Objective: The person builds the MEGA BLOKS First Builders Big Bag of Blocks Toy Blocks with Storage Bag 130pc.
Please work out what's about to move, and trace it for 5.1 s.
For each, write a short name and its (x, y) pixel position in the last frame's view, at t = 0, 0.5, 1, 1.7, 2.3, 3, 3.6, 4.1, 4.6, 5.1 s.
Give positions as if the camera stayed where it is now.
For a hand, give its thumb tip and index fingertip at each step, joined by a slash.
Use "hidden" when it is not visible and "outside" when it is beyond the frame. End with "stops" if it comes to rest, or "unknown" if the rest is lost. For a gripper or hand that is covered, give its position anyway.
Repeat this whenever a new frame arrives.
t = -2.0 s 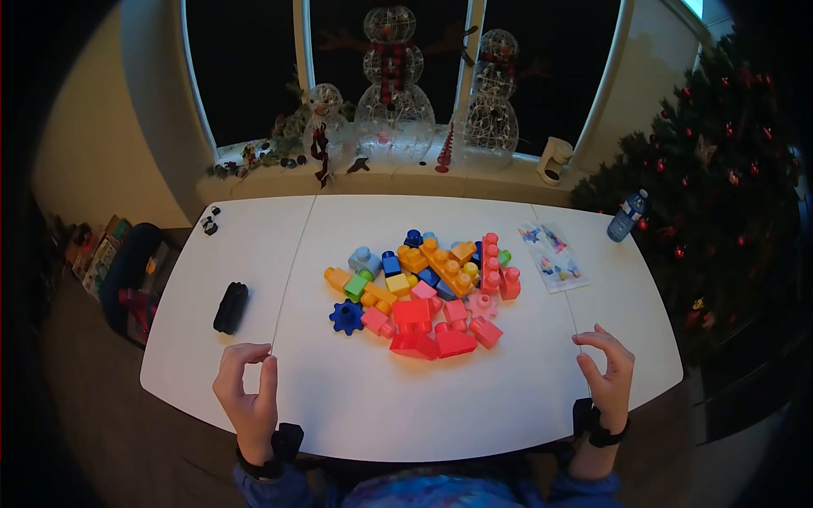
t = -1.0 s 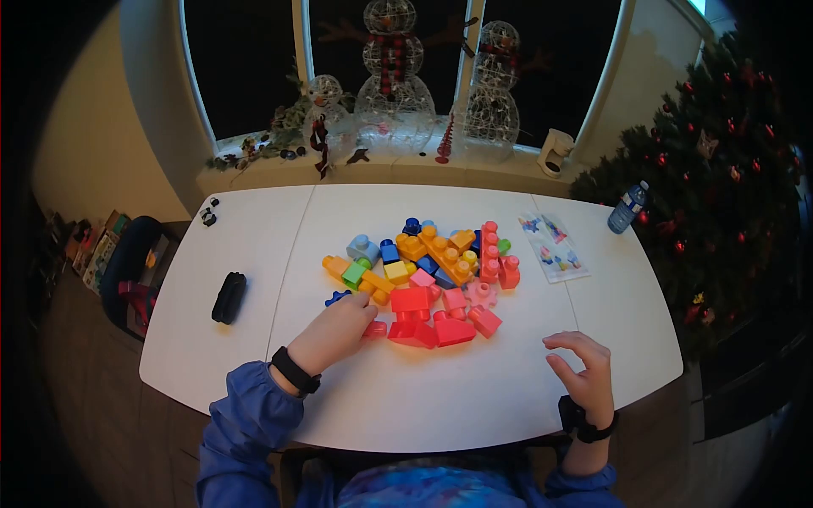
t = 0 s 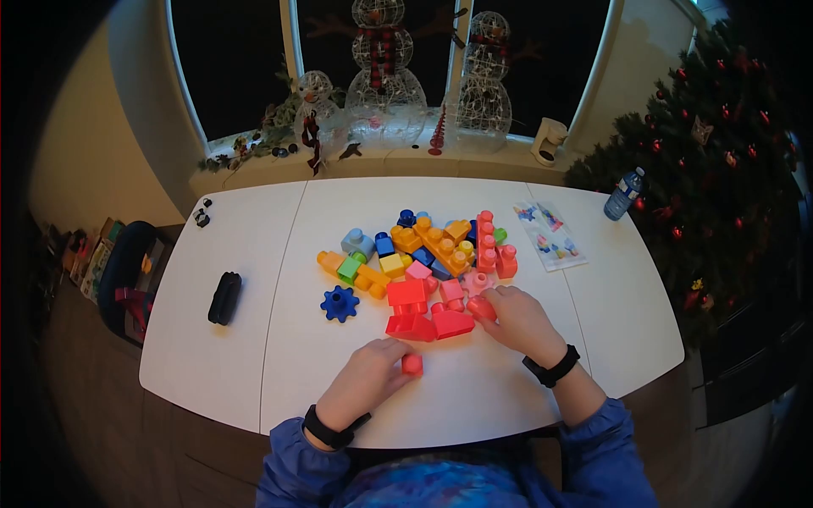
pink single-stud block: (480, 309) (442, 367) (433, 364) (433, 363) (433, 363) (433, 363) (433, 363) (433, 363) (430, 356) (430, 358)
pink single-stud block: (451, 292) (451, 292) (451, 292) (447, 289) (458, 360) (453, 362) stops
pink single-stud block: (419, 273) (419, 273) (419, 273) (419, 273) (419, 273) (419, 273) (423, 276) (476, 357) (470, 356) (469, 355)
left hand: (412, 376)/(410, 356) (415, 373)/(414, 351) (418, 378)/(414, 346) (406, 379)/(398, 337) (424, 380)/(426, 350) (424, 380)/(424, 346) (424, 381)/(421, 351) (422, 376)/(421, 348) (420, 369)/(421, 344) (403, 339)/(407, 313)
right hand: (482, 320)/(487, 299) (450, 378)/(451, 356) (447, 376)/(441, 349) (458, 303)/(450, 298) (468, 374)/(465, 354) (452, 308)/(457, 284) (434, 285)/(444, 272) (485, 366)/(491, 351) (460, 369)/(462, 350) (465, 360)/(468, 337)

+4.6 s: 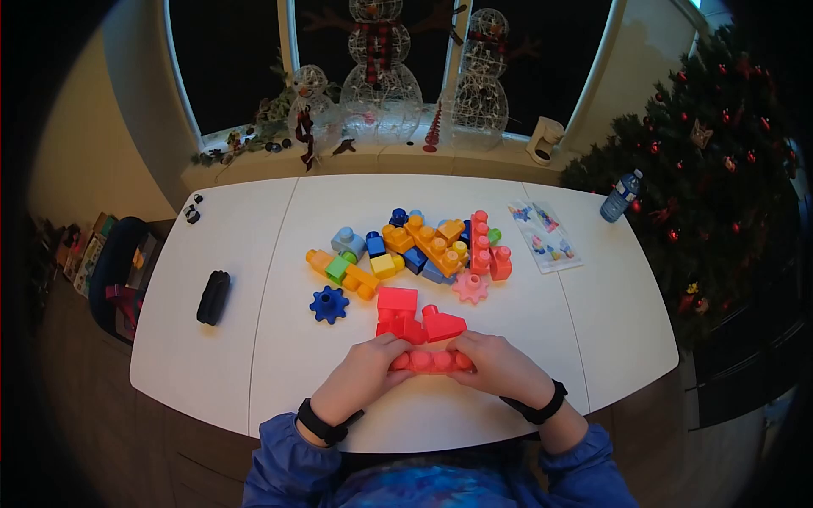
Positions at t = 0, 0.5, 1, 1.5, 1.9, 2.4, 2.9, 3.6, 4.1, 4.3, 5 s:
red sloped block: (401, 329) (402, 331) (429, 329) (399, 382) (385, 387) stops
red two-stud block: (398, 302) (398, 302) (398, 302) (398, 302) (398, 302) (398, 302) (402, 300) (432, 371) (433, 384) stops
left hand: (411, 373)/(411, 348) (394, 342)/(397, 316) (406, 346)/(417, 329) (398, 400)/(389, 356) (381, 402)/(376, 379) (382, 332)/(387, 297) (388, 321)/(397, 286) (411, 389)/(412, 328) (406, 404)/(410, 354) stops
right hand: (452, 374)/(454, 355) (456, 365)/(460, 341) (445, 336)/(443, 310) (432, 388)/(418, 371) (440, 376)/(434, 349) (457, 365)/(454, 346) (464, 359)/(462, 341) (461, 387)/(459, 361) (443, 399)/(445, 376) (448, 386)/(450, 357) (437, 343)/(435, 308)

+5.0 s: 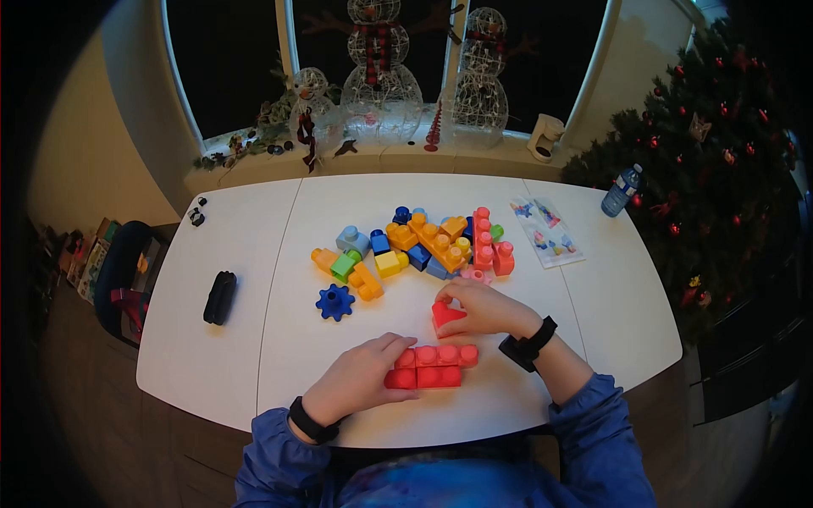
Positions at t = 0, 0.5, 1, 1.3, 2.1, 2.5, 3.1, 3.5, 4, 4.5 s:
red sloped block: (446, 317) (480, 314) (474, 377) stops
long orange four-stud block: (436, 243) (436, 243) (436, 243) (436, 243) (436, 243) (436, 242) (441, 293) (440, 348) stops
left hand: (417, 395)/(414, 343) (411, 396)/(406, 343) (405, 396)/(403, 343) (403, 395)/(404, 344) (397, 377)/(384, 335) (390, 373)/(380, 341) (383, 346)/(375, 302) (400, 365)/(406, 339) (399, 368)/(408, 344) (396, 368)/(393, 335)
right hand: (442, 338)/(440, 304) (482, 325)/(483, 294) (479, 392)/(472, 374) (488, 383)/(489, 365) (485, 275)/(498, 263) (454, 262)/(467, 250) (488, 309)/(484, 287) (477, 357)/(470, 337) (476, 358)/(465, 339) (481, 279)/(492, 262)

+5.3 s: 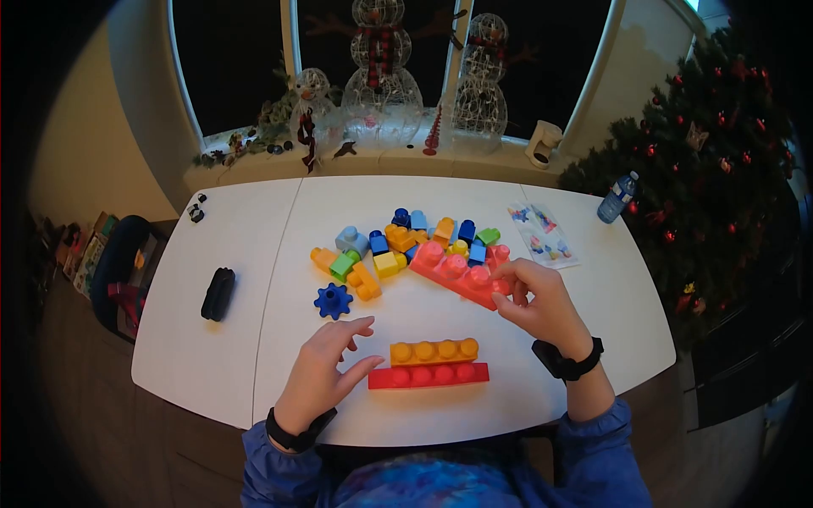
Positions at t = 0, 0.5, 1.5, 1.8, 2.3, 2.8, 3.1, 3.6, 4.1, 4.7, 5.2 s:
red sloped block: (390, 377) (390, 377) (390, 377) (381, 369) (379, 350) stops
red sloped block: (471, 372) (471, 372) (471, 372) (485, 366) (481, 352) stops
long orange four-stud block: (433, 351) (433, 351) (434, 349) (434, 347) (430, 329) (431, 323) stops
long pink four-stud block: (457, 276) (435, 374) (434, 373) (434, 369) (432, 351) stops
orange single-stud block: (323, 258) (323, 258) (323, 258) (323, 258) (323, 258) (323, 258) (323, 258) (323, 258) (324, 260) (387, 319) (395, 328)
left hand: (379, 361)/(374, 326) (395, 388)/(399, 361) (399, 389)/(392, 342) (402, 383)/(398, 337) (400, 366)/(395, 322) (399, 366)/(394, 320) (376, 283)/(367, 262) (357, 291)/(374, 274) (315, 268)/(319, 254) (382, 339)/(385, 310) (390, 347)/(401, 320)
right hand: (496, 299)/(497, 281) (470, 378)/(467, 365) (467, 384)/(468, 338) (464, 382)/(460, 332) (461, 366)/(457, 315) stops

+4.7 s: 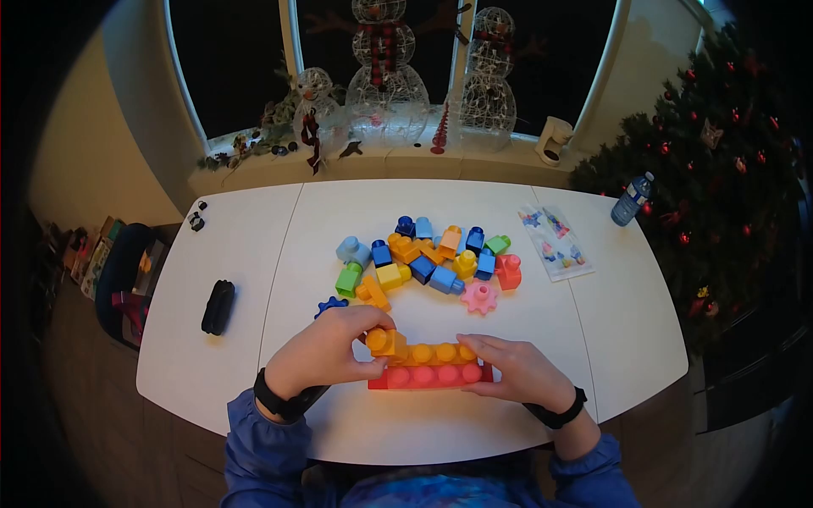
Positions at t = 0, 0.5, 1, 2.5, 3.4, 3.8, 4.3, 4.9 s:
orange two-stud block: (372, 293) (372, 293) (379, 303) (427, 355) (420, 363) stops
orange two-stud block: (450, 241) (450, 241) (450, 241) (450, 241) (450, 241) (453, 257) (458, 281) (465, 318)
left hand: (382, 363)/(385, 332) (391, 369)/(402, 341) (368, 303)/(385, 291) (398, 367)/(393, 306) (404, 393)/(400, 326) (403, 391)/(401, 336) stops
right hand: (467, 387)/(460, 337) (464, 389)/(460, 337) (464, 388)/(459, 337) (429, 384)/(426, 321) (426, 387)/(417, 333) (446, 265)/(428, 250) (435, 253)/(421, 243) (471, 348)/(452, 297)

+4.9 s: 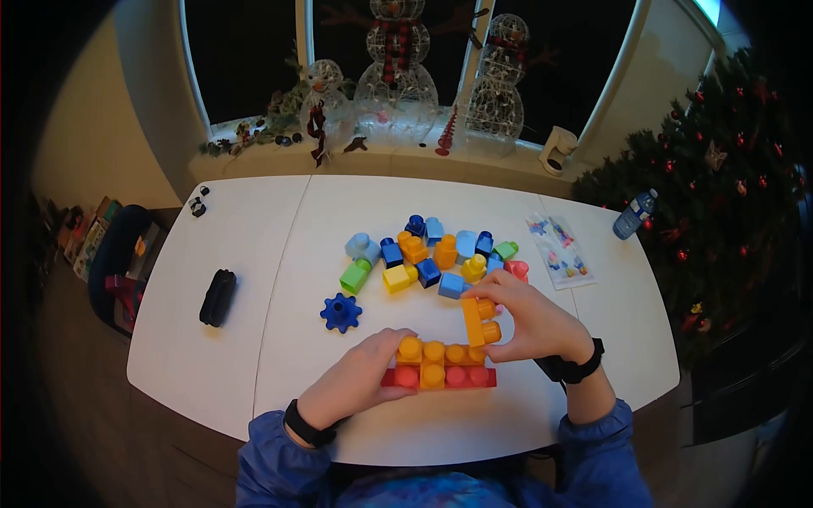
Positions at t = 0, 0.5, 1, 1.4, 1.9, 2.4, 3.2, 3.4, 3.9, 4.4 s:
orange two-stud block: (480, 321) (462, 364) stops
orange single-stud block: (445, 253) (445, 253) (445, 253) (442, 259) (457, 255) (484, 350) (484, 348) (484, 348) (484, 348) hidden
orange two-stud block: (413, 246) (413, 246) (413, 246) (413, 246) (413, 246) (412, 246) (411, 246) (409, 245) (420, 250) (448, 346)
right hand: (485, 352)/(469, 301) (456, 391)/(445, 341) (453, 398)/(444, 347) (441, 255)/(445, 245) (458, 260)/(458, 243) (488, 360)/(487, 345) (416, 252)/(423, 239) (410, 250)/(417, 237) (432, 254)/(426, 239) (475, 356)/(449, 338)

